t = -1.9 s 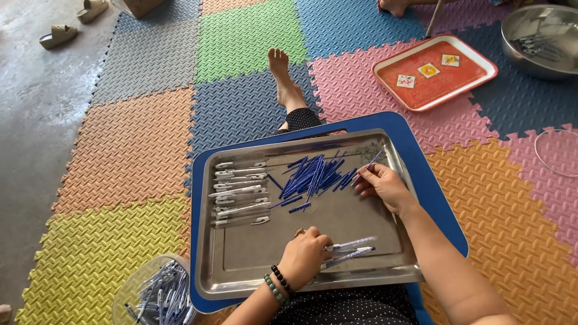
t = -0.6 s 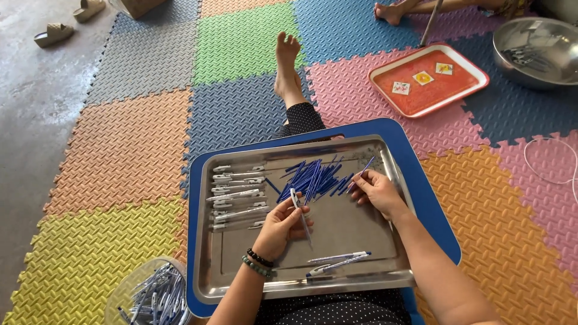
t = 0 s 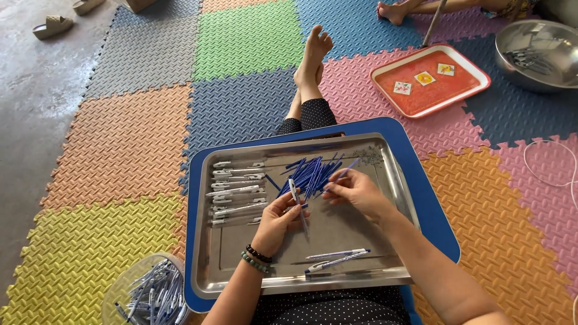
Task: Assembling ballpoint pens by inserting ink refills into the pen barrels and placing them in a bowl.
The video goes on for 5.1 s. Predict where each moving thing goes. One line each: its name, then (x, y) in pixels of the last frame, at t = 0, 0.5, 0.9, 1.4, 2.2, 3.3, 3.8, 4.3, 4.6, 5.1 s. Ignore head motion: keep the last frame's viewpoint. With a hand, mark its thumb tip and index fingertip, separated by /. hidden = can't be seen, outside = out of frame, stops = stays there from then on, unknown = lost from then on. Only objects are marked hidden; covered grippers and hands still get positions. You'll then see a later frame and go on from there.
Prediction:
thin blue ink refill: (343, 172) (319, 186) (327, 184) (325, 189) (332, 178) (318, 179) (326, 180) (313, 185) (310, 185) (315, 181)
clear pen with white clip: (299, 206) (302, 208) (298, 201) (299, 204) (299, 205) (312, 220) (311, 228) (296, 226) (291, 218) (287, 218)
left hand: (298, 207)/(298, 190) (301, 209)/(300, 193) (296, 203)/(295, 187) (298, 207)/(296, 189) (299, 205)/(296, 191) (312, 225)/(313, 208) (310, 231)/(316, 215) (297, 212)/(304, 199) (290, 206)/(299, 200) (288, 204)/(298, 202)
right hand: (329, 184)/(331, 180) (305, 192)/(309, 189) (306, 188)/(310, 186) (299, 197)/(304, 193) (311, 185)/(322, 168) (313, 185)/(320, 194) (332, 166)/(325, 169) (320, 177)/(315, 179) (311, 191)/(306, 198) (317, 186)/(311, 188)

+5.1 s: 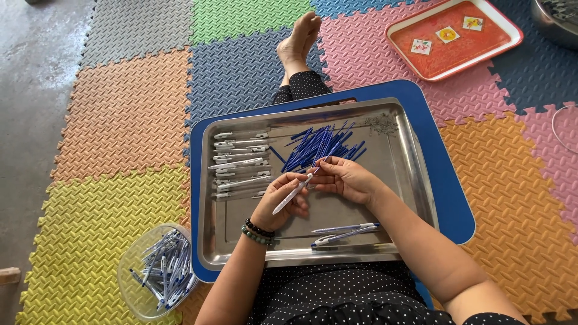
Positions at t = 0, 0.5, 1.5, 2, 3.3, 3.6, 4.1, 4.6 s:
thin blue ink refill: (322, 155) (323, 158) (413, 114) (410, 127) (403, 130) (344, 125) (330, 158) (331, 156)
clear pen with white clip: (293, 193) (295, 194) (241, 165) hidden hidden hidden hidden hidden
clear pen with white clip: (344, 227) (344, 227) (344, 227) (344, 227) (334, 186) (314, 177) (319, 189) (316, 185)
left hand: (293, 179)/(304, 177) (296, 181)/(305, 179) (232, 175)/(223, 166) (269, 172)/(248, 149) (322, 204)/(326, 194) (317, 180)/(316, 169) (322, 189)/(315, 171) (320, 189)/(312, 172)
right hand: (324, 161)/(318, 163) (322, 166)/(319, 163) (385, 116)/(392, 117) (390, 135)/(392, 136) (387, 144)/(389, 141) (328, 144)/(328, 138) (325, 160)/(324, 158) (321, 161)/(320, 160)

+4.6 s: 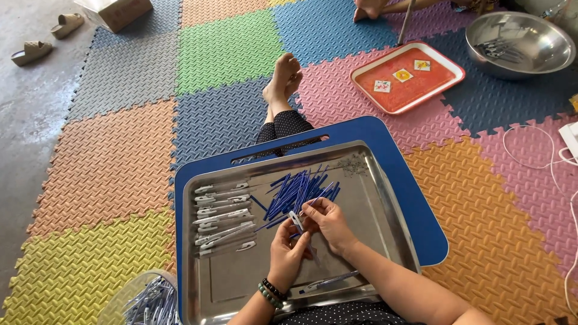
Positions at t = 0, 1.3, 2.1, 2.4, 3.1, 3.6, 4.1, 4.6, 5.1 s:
thin blue ink refill: (314, 203) (311, 210) (317, 199) (312, 199) (339, 185) (310, 203) (341, 178) (367, 152) (337, 181)
clear pen with white clip: (303, 233) (295, 230) (293, 230) (299, 232) (310, 256) (304, 247) (280, 220) (231, 194) (225, 191)
blue ink refill: hidden hidden hidden hidden (320, 214) (308, 227) (295, 242) stops
left hand: (307, 236)/(298, 219) (297, 230)/(290, 214) (296, 229)/(291, 213) (301, 234)/(297, 216) (312, 256)/(314, 226) (304, 244)/(300, 214) (278, 221)/(272, 199) (224, 196)/(230, 189) (329, 282)/(323, 270)
right hand: (306, 208)/(305, 207) (294, 223)/(294, 219) (300, 213)/(303, 191) (303, 202)/(309, 208) (346, 170)/(338, 176) (306, 204)/(305, 208) (337, 176)/(337, 180) (361, 152)/(360, 154) (336, 179)/(333, 179)

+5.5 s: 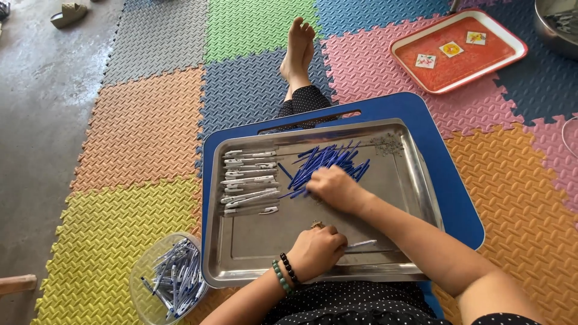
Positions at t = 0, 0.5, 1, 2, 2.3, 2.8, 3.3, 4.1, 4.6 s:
thin blue ink refill: (361, 159) (354, 167) (348, 175) (336, 184) (334, 187) (337, 183) (336, 186) (335, 177) (370, 157)
clear pen with white clip: (348, 246) (334, 209) (319, 205) (317, 203) (318, 204) (318, 206) (317, 205) (329, 220) (329, 237)
left hand: (339, 249)/(342, 246) (323, 212)/(329, 207) (308, 193)/(309, 187) (320, 205)/(313, 180) (321, 205)/(313, 182) (319, 205)/(314, 185) (318, 204)/(313, 183) (332, 223)/(334, 202) (330, 235)/(339, 204)
right hand: (313, 189)/(312, 187) (351, 167)/(352, 165) (346, 165)/(344, 174) (316, 196)/(318, 191) (316, 198)/(316, 192) (316, 195)/(318, 191) (315, 195)/(315, 190) (332, 175)/(333, 182) (381, 141)/(371, 145)

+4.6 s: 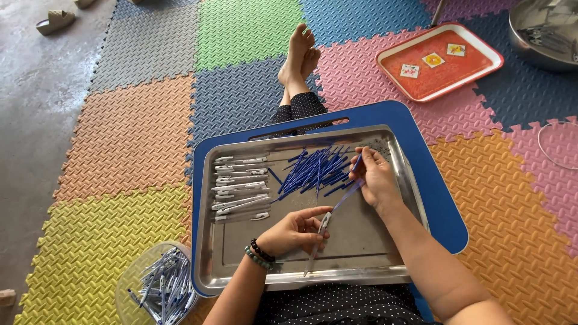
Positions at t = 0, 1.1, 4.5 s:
thin blue ink refill: (358, 162) (352, 149) (412, 130)
clear pen with white clip: (319, 239) (309, 211) (314, 191)
blue ink refill: (347, 194) (325, 200) (325, 200)
left hand: (320, 238)/(329, 208) (311, 216)/(313, 199) unknown
right hand: (367, 146)/(358, 150) (342, 161)/(345, 160) (399, 132)/(399, 133)

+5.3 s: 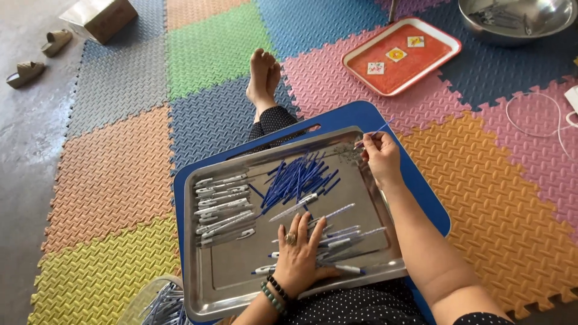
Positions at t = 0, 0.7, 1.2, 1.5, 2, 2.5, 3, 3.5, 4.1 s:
thin blue ink refill: (374, 134) (390, 107) (442, 42) (443, 43) (392, 52) hidden hidden hidden (297, 190)
clear pen with white clip: hidden hidden hidden hidden hidden hidden (313, 219) (318, 224) (292, 224)
left hand: (341, 278)/(321, 220) (216, 250)/(203, 234) (194, 262)/(175, 247) (197, 262)/(179, 248) (303, 252)/(305, 237) (300, 240)/(300, 229) (302, 232)/(305, 226) (302, 231)/(301, 222) (281, 207)/(279, 197)
right hand: (365, 139)/(364, 139) (391, 105)/(382, 109) (438, 42)/(427, 50) (438, 45)/(428, 55) (397, 53)/(387, 55) (301, 197)/(302, 197) (317, 207)/(320, 202) (314, 199)/(316, 199) (296, 191)/(294, 194)

